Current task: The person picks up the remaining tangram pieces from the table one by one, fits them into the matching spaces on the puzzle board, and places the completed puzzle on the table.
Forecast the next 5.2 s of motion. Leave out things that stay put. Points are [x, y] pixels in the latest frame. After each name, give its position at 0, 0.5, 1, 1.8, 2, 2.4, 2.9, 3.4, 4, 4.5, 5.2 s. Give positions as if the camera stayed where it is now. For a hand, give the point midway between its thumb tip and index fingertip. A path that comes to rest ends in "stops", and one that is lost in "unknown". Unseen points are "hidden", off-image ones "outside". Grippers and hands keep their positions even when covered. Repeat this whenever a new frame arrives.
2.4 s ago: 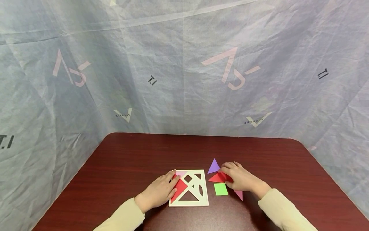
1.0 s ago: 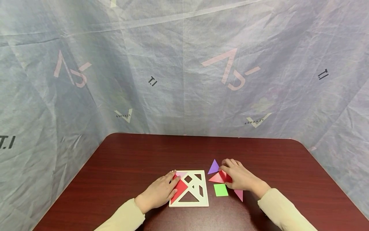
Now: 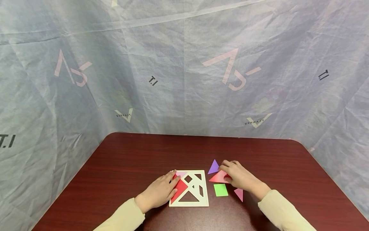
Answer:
large red triangle tangram piece: [222, 178] [222, 179] [222, 178] [221, 175] [219, 175] [213, 177] [207, 182] [199, 188] [194, 193] [189, 196] [187, 197]
right hand: [223, 175] [223, 172] [224, 172] [223, 169] [221, 169] [216, 172] [208, 176] [201, 181] [194, 186] [189, 189] [187, 190]

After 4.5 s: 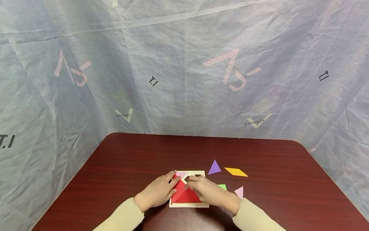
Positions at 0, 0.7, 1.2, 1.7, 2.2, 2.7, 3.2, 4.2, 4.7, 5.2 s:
right hand: [189, 190] [187, 190] [186, 191] [186, 191] [186, 190] [187, 192] [187, 193] [188, 194] [190, 197] [190, 199]

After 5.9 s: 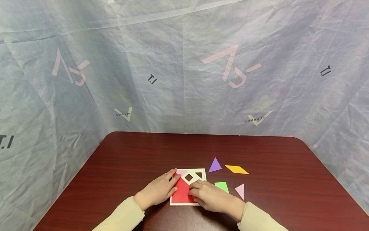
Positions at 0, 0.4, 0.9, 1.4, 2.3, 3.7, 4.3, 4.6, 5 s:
right hand: [192, 197] [192, 197] [196, 191] [206, 182] [227, 170] [237, 171] stops

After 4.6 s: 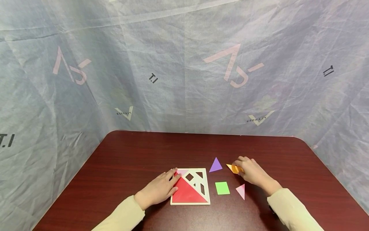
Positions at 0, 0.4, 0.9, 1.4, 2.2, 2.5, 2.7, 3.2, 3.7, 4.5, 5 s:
yellow parallelogram tangram piece: [236, 169] [235, 168] [236, 169] [236, 170] [235, 169] [234, 168] [234, 167] [230, 167] [226, 168] [216, 172] [211, 174]
right hand: [237, 170] [237, 170] [237, 170] [237, 168] [237, 169] [236, 168] [236, 168] [232, 167] [226, 168] [220, 171] [217, 174]

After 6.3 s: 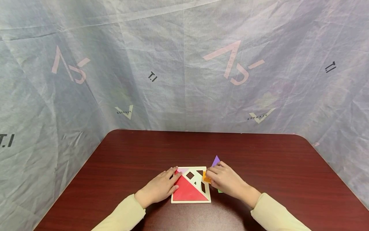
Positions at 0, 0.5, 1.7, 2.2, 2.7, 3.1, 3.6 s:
yellow parallelogram tangram piece: [206, 178] [205, 180] [203, 183] [203, 185] stops
right hand: [211, 179] [209, 180] [207, 183] [206, 186] [207, 189] stops

